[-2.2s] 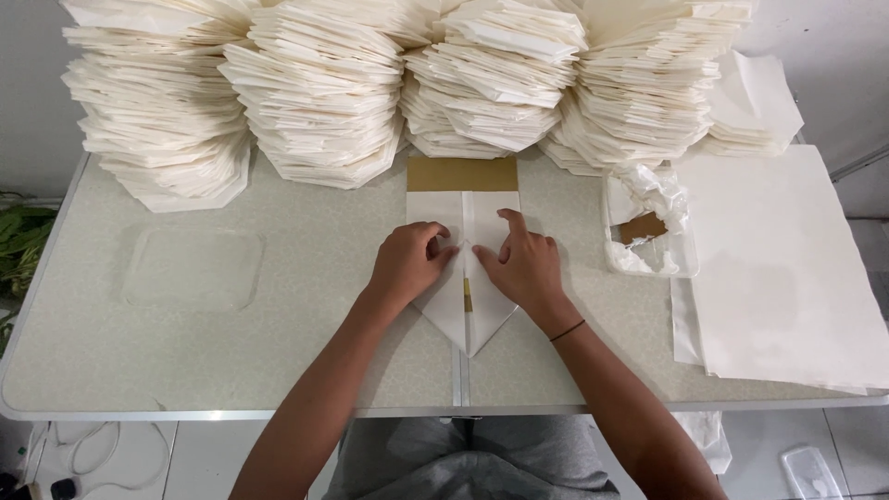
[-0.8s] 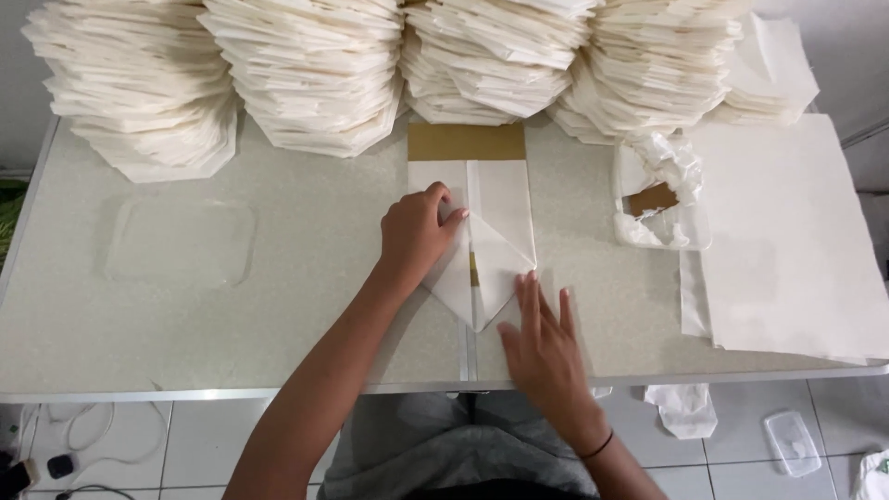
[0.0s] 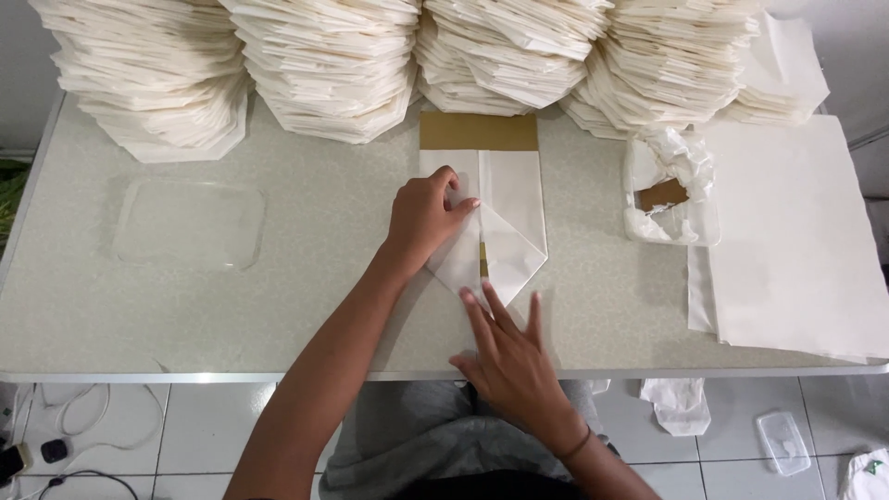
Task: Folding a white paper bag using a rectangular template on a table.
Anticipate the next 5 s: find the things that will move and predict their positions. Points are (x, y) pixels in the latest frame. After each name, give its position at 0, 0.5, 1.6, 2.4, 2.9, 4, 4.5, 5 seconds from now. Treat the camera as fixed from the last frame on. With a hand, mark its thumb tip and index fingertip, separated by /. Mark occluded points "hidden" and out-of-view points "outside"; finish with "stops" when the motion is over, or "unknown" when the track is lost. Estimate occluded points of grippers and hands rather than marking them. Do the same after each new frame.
left hand: (477, 202)/(454, 194) (472, 202)/(454, 189) (459, 230)/(466, 198) (451, 236)/(458, 216) (460, 254)/(464, 247) (469, 270)/(466, 260) stops
right hand: (447, 357)/(465, 296) (416, 347)/(428, 271) (521, 239)/(530, 184) (513, 238)/(513, 199) (523, 245)/(501, 234) (504, 300)/(495, 267) (500, 297)/(493, 275) (506, 302)/(493, 275)

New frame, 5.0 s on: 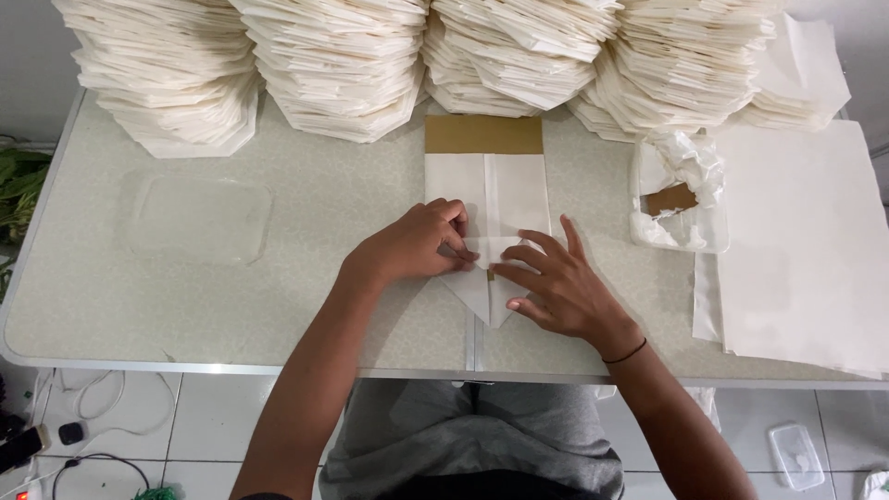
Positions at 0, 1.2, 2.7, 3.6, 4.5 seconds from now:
white paper bag: (489, 229) (492, 286) (494, 294) (491, 281) (495, 259)
brown cardboard template: (483, 135) (487, 191) (495, 200) (486, 194) (496, 176)
left hand: (468, 271)/(469, 264) (464, 370)/(475, 327) (474, 386)/(476, 384) (484, 339)/(478, 340) (482, 308)/(482, 281)
right hand: (504, 304)/(493, 276) (516, 388)/(501, 333) (511, 388)/(504, 366) (500, 341)/(518, 309) (491, 311)/(489, 240)

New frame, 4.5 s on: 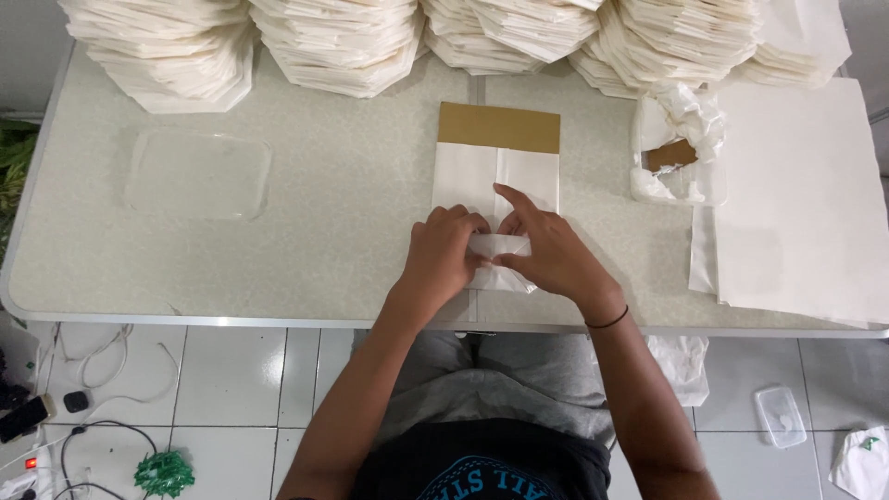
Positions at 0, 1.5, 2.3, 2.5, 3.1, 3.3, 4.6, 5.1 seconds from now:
white paper bag: (497, 211) (517, 189) (499, 44) (497, 42) (495, 36) (518, 48) (496, 38) (487, 38)
brown cardboard template: (499, 128) (517, 72) outside outside outside outside outside outside
left hand: (484, 261)/(485, 235) (475, 291)/(417, 206) (488, 130)/(436, 69) (493, 135)/(446, 76) (494, 134)/(456, 85) (496, 144)/(464, 89) (490, 136)/(459, 101) (493, 135)/(466, 108)
right hand: (494, 262)/(492, 191) (570, 248)/(619, 206) (513, 143)/(598, 86) (516, 145)/(603, 83) (510, 145)/(609, 75) (511, 141)/(636, 59) (510, 149)/(609, 87) (506, 140)/(562, 92)

